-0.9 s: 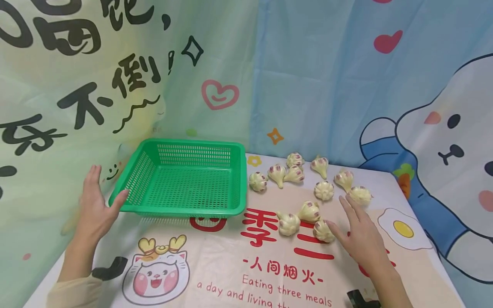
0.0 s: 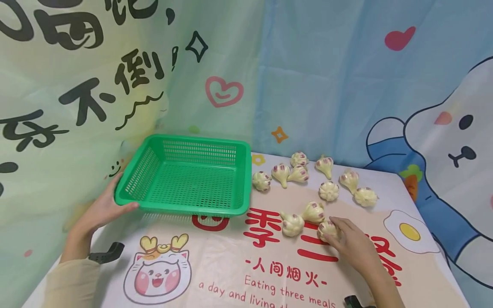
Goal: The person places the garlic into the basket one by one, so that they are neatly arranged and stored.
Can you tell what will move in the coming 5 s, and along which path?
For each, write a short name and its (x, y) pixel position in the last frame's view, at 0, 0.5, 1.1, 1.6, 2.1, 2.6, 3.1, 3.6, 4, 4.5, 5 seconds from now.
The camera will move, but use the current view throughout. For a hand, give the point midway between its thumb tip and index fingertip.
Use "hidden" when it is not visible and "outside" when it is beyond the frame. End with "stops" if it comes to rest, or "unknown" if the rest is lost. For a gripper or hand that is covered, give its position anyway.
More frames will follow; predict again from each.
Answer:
green plastic basket: (190, 175) (199, 173) (201, 172) (204, 170) stops
purple-streaked garlic bulb: (327, 231) (328, 231) (330, 231) (331, 232) (332, 231) (332, 231) (331, 229) (331, 230) (332, 229) (334, 226) (336, 219)
left hand: (141, 185) (150, 181) (153, 178) (157, 174) stops
right hand: (328, 225) (328, 227) (330, 227) (331, 229) (330, 228) (331, 227) (330, 224) (331, 226) (332, 226) (336, 223) (337, 217)

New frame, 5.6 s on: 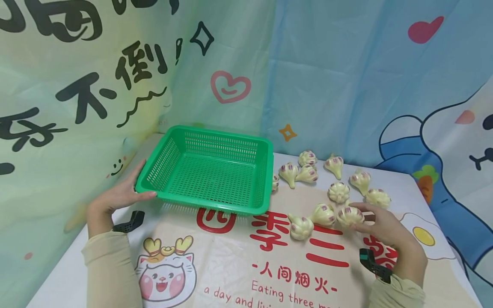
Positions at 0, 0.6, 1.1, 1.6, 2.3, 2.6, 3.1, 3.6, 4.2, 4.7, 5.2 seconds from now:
purple-streaked garlic bulb: (350, 216) (345, 208) (340, 202) (332, 197) (319, 195) (317, 195) (313, 195) (309, 195) (297, 197) (287, 194) (279, 189)
right hand: (350, 215) (347, 206) (342, 199) (335, 195) (322, 194) (320, 193) (316, 193) (313, 193) (301, 196) (292, 195) (283, 189)

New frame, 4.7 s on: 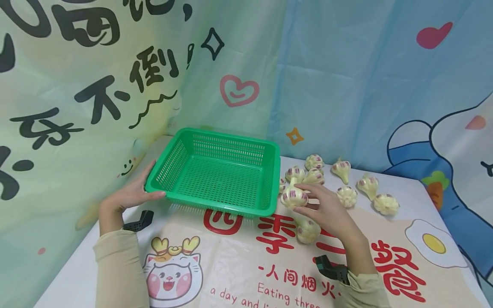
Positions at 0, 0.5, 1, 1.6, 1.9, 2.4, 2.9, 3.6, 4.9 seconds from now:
purple-streaked garlic bulb: (293, 197) (285, 191) (273, 183) (261, 174) (255, 173) (246, 172) (236, 168) (228, 161) (210, 163)
right hand: (299, 197) (290, 191) (279, 184) (267, 174) (260, 172) (251, 170) (241, 167) (234, 160) (217, 162)

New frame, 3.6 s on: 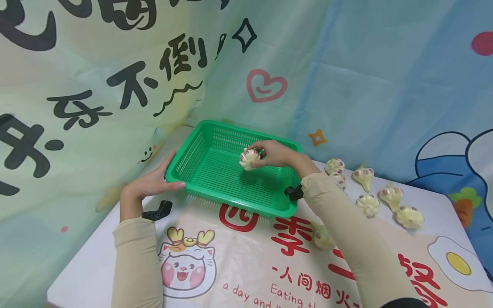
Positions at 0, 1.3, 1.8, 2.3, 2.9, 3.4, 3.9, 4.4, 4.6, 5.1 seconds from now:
purple-streaked garlic bulb: (250, 158) (230, 158) (226, 159) stops
right hand: (255, 158) (236, 158) (233, 158) (233, 161) (234, 159) (239, 155) (244, 152) (249, 153) (253, 154) (262, 159)

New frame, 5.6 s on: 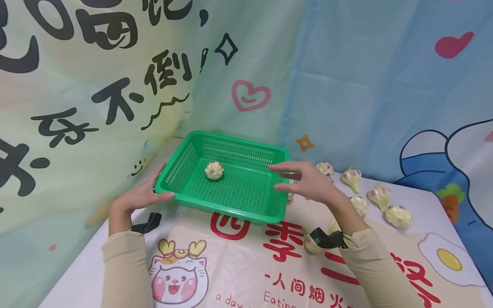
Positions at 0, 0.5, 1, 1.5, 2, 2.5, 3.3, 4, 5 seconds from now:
purple-streaked garlic bulb: (313, 242) (313, 242) (313, 242) (313, 242) (313, 242) (315, 240) (311, 235) stops
right hand: (277, 178) (303, 200) (318, 216) (319, 227) (317, 229) (315, 231) (312, 230) stops

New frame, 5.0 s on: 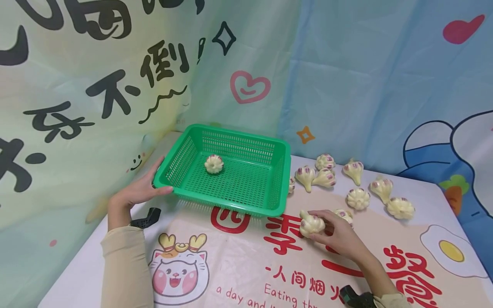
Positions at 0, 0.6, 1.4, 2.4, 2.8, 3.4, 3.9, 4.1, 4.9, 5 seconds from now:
purple-streaked garlic bulb: (312, 225) (311, 219) (313, 210) (309, 200) (305, 196) (299, 188) (293, 182) (289, 179) (275, 170) (272, 168)
right hand: (311, 222) (311, 216) (314, 207) (310, 198) (306, 194) (300, 186) (294, 181) (291, 178) (277, 169) (274, 167)

